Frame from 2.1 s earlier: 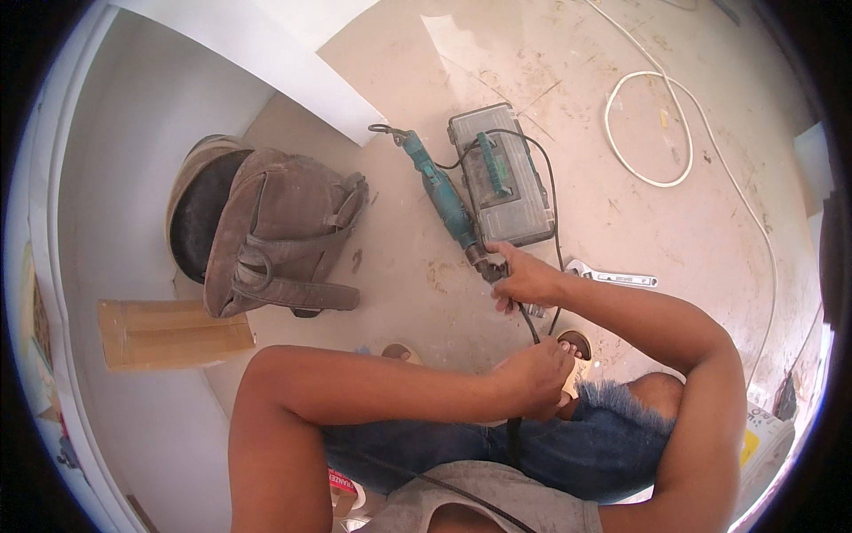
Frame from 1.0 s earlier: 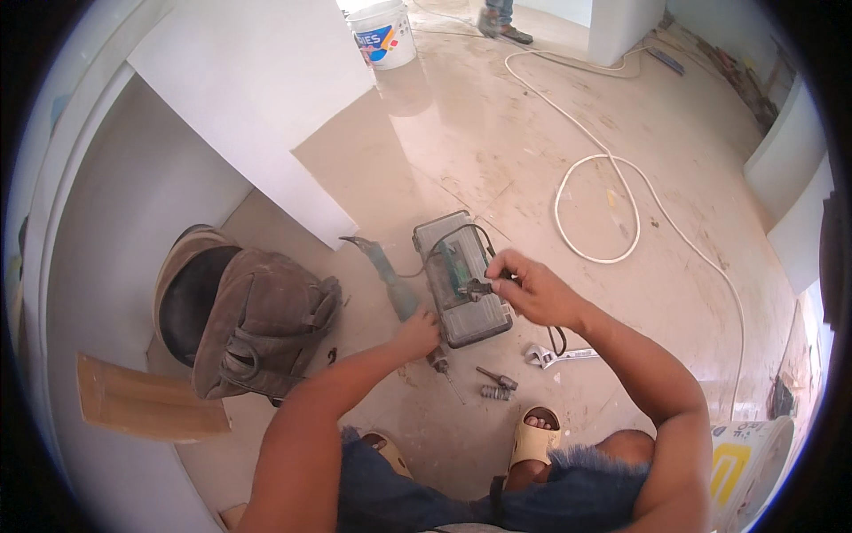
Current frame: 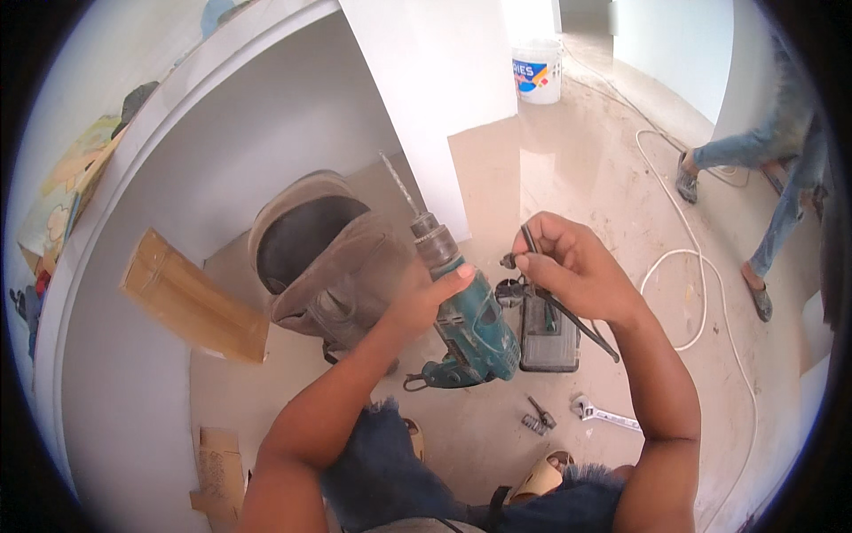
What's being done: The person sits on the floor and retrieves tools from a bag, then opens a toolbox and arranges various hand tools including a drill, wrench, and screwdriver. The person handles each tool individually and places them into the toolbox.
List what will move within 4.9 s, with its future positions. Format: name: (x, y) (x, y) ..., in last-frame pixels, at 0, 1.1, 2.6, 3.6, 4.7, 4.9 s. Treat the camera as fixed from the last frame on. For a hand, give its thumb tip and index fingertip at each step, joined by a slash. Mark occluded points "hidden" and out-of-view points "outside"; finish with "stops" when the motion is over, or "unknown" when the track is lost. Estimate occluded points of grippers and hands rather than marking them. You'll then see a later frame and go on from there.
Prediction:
teal electric drill: (473, 326) (471, 325) (480, 386) (456, 391) (468, 384) (463, 381)
steel drill bit: (401, 184) (483, 210) (530, 244) hidden (537, 283) (528, 288)
black power cord with plug: (511, 290) (517, 302) hidden (571, 286) (589, 301) (605, 315)
left hand: (467, 266)/(466, 256) (491, 293)/(462, 253) (533, 331)/(509, 305) (511, 373)/(507, 371) (512, 356)/(494, 343) (499, 347)/(478, 327)
right hand: (525, 259)/(520, 252) (509, 254)/(503, 261) (532, 274)/(534, 272) (528, 347)/(514, 325) (545, 334)/(548, 331) (545, 347)/(548, 345)

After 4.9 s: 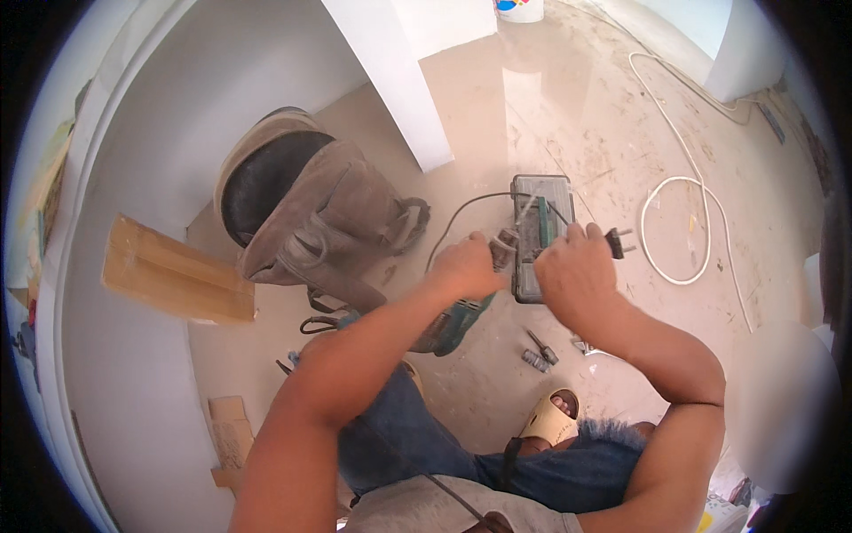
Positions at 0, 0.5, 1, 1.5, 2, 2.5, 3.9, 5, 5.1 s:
teal electric drill: (457, 320) (432, 288) (411, 299) (415, 304) (429, 316) (417, 310) (424, 339) (432, 353) (434, 350)
steel drill bit: (524, 211) (421, 112) (407, 131) (423, 138) (471, 167) (510, 189) (579, 161) (599, 219) (598, 218)
black power cord with plug: (614, 243) (551, 349) (556, 320) stops
left hand: (496, 277)/(472, 256) (467, 228)/(453, 223) (448, 246)/(433, 236) (455, 251)/(441, 238) (478, 281)/(464, 254) (473, 276)/(450, 233) (481, 324)/(472, 294) (484, 383)/(487, 369) (486, 384)/(488, 370)
right hand: (546, 278)/(550, 276) (548, 345)/(552, 338) (562, 221)/(562, 227) (565, 217)/(570, 233) (571, 206)/(584, 204) (526, 169)/(509, 165) (581, 168)/(572, 142) (604, 211)/(597, 211) (604, 212)/(596, 211)

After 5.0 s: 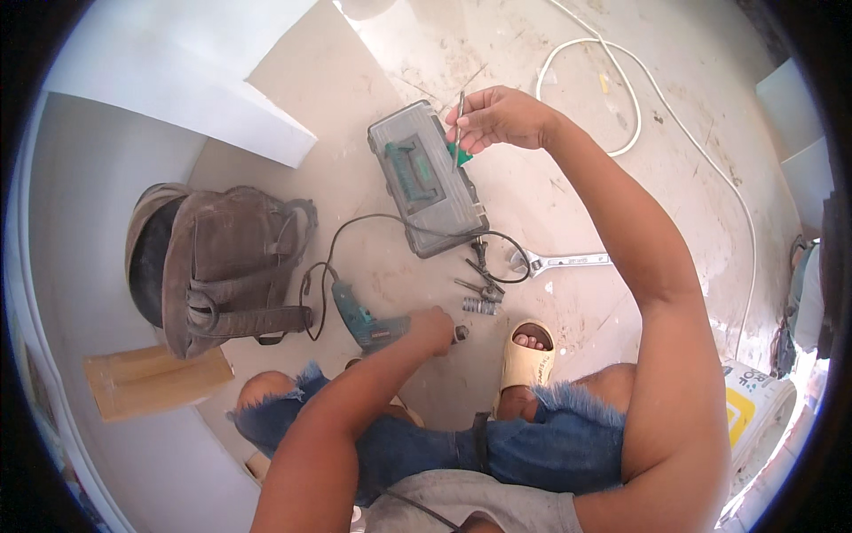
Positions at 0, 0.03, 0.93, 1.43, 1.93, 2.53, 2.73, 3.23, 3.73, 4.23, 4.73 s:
steel drill bit: (458, 131) (456, 129) (398, 116) (290, 150) (281, 152) (225, 155) (195, 171) (201, 161) (232, 146) (213, 139) (213, 122)
metal hole-saw arbor: (482, 290) (482, 290) (453, 284) (302, 219) (293, 215) (272, 202) (247, 193) (253, 189) (270, 193) (256, 198) (229, 200)
silver adjustable wrench: (562, 261) (562, 261) (562, 261) (562, 261) (562, 261) (562, 261) (562, 261) (562, 261) (562, 261) (562, 261) (550, 189)
left hand: (440, 344)/(439, 327) (442, 344)/(441, 327) (447, 294)/(448, 279) (316, 234)/(313, 197) (307, 230)/(308, 202) (265, 193)/(279, 172) (240, 186)/(248, 166) (235, 184)/(252, 158) (266, 184)/(276, 162) (235, 182)/(253, 157) (218, 181)/(243, 158)
right hand: (459, 118)/(453, 122) (458, 120)/(452, 123) (393, 110)/(405, 115) (285, 161)/(286, 155) (277, 161)/(288, 158) (300, 197)/(318, 184) (305, 212)/(315, 201) (304, 200)/(303, 186) (297, 199)/(291, 173) (553, 234)/(553, 217) (560, 201)/(563, 198)

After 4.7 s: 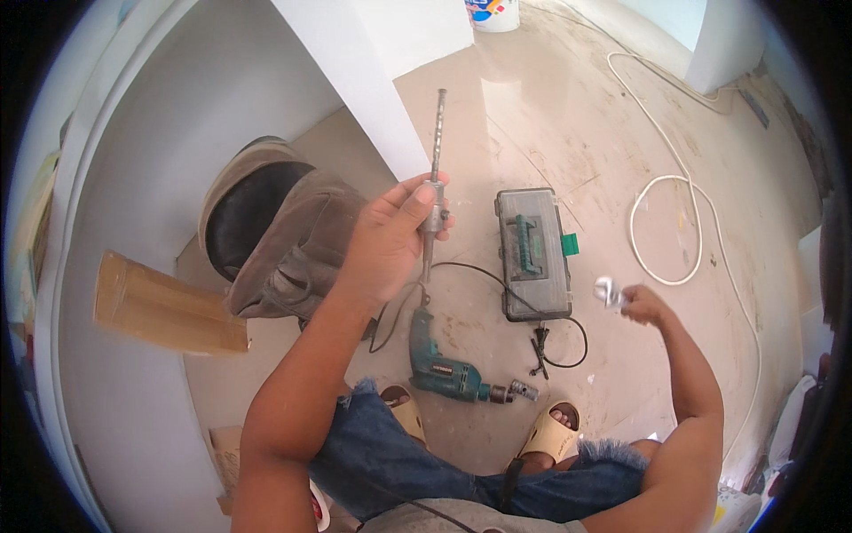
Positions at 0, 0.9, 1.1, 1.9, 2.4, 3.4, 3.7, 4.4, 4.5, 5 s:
steel drill bit: (438, 135) (478, 157) (479, 161) (494, 174) (497, 178) (419, 126) (429, 136) (460, 179) (417, 146) (503, 175)
metal hole-saw arbor: (433, 211) (454, 231) (454, 232) (461, 244) (463, 247) (426, 203) (445, 196) (451, 196) (449, 200) (453, 244)
silver adjustable wrench: (623, 300) (532, 241) (536, 240) (538, 247) (541, 246) (487, 295) (516, 298) (558, 288) (567, 272) (549, 248)
left hand: (424, 187)/(443, 179) (446, 201)/(474, 202) (447, 203)/(476, 205) (461, 210)/(490, 216) (466, 211)/(493, 220) (428, 181)/(432, 172) (446, 187)/(441, 168) (464, 206)/(448, 174) (453, 199)/(446, 172) (460, 203)/(489, 213)
right hand: (619, 312)/(621, 310) (511, 250)/(532, 258) (512, 253)/(536, 262) (512, 261)/(547, 261) (512, 266)/(543, 265) (470, 229)/(462, 292) (475, 243)/(476, 294) (518, 226)/(514, 270) (518, 224)/(517, 260) (533, 260)/(530, 235)

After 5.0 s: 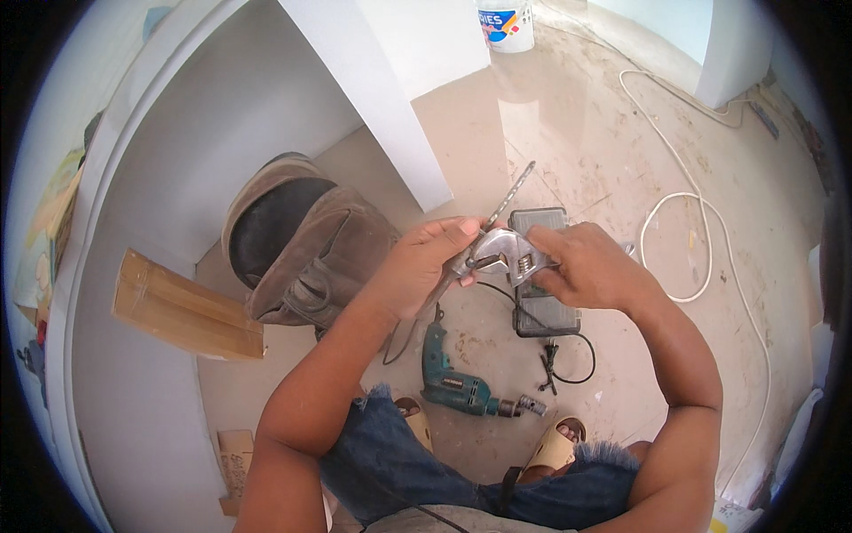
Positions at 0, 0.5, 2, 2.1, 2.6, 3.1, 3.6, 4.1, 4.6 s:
steel drill bit: (511, 195) (522, 236) (485, 185) (483, 181) (468, 175) (430, 181) (496, 191) (528, 218) (502, 187)
metal hole-saw arbor: (465, 259) (463, 280) (487, 236) (485, 281) (471, 258) (432, 289) (463, 252) (485, 271) (477, 247)
silver adjustable wrench: (539, 257) (544, 264) (511, 277) (510, 265) (510, 250) (467, 260) (545, 247) (560, 260) (540, 252)
left hand: (471, 220)/(499, 231) (480, 249)/(496, 262) (470, 227)/(491, 221) (476, 227)/(493, 222) (468, 239)/(481, 223) (432, 241)/(431, 213) (461, 225)/(478, 231) (489, 237)/(507, 248) (473, 219)/(496, 225)
right hand: (539, 275)/(537, 251) (542, 281)/(538, 261) (503, 276)/(504, 251) (502, 271)/(506, 250) (499, 266)/(488, 229) (459, 266)/(462, 238) (539, 271)/(537, 245) (555, 284)/(550, 255) (542, 277)/(535, 248)

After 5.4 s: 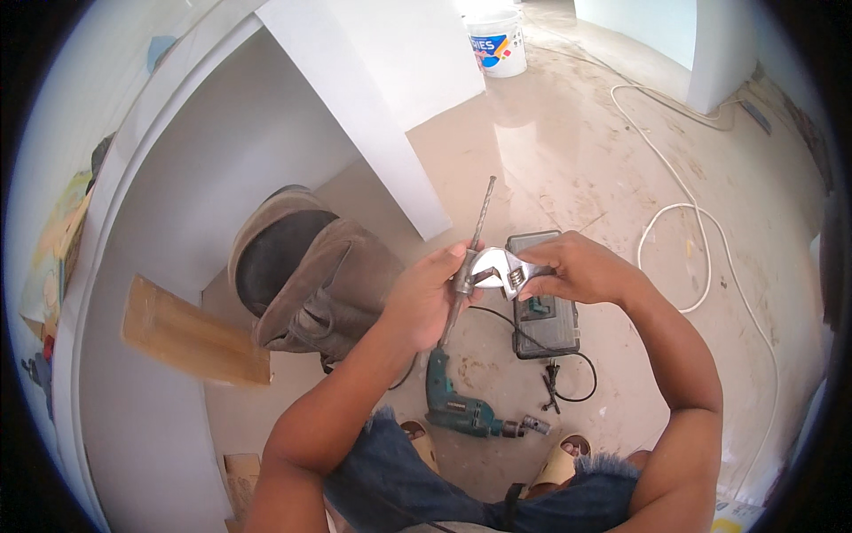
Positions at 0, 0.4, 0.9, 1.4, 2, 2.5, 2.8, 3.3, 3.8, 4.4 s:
steel drill bit: (485, 211) (492, 219) (474, 204) (502, 263) (436, 176) (413, 176) (406, 171) (396, 167) (510, 216) (532, 243)
metal hole-saw arbor: (466, 273) (470, 280) (457, 279) (472, 293) (432, 256) (417, 244) (412, 238) (407, 232) (474, 295) (483, 296)
silver adjustable wrench: (526, 272) (523, 281) (489, 306) (508, 293) (476, 292) (458, 296) (450, 299) (491, 276) (564, 199) (610, 243)
left hand: (457, 244)/(478, 245) (461, 249)/(484, 252) (447, 271)/(459, 242) (475, 319)/(487, 267) (409, 228)/(449, 235) (391, 213)/(431, 231) (386, 212)/(425, 226) (382, 205)/(422, 219) (468, 259)/(490, 293) (478, 277)/(498, 293)
right hand: (528, 297)/(515, 270) (527, 306)/(512, 276) (477, 333)/(465, 291) (495, 308)/(499, 281) (455, 320)/(458, 288) (459, 282)/(460, 321) (454, 281)/(451, 324) (473, 274)/(478, 286) (515, 193)/(513, 209) (542, 237)/(531, 229)

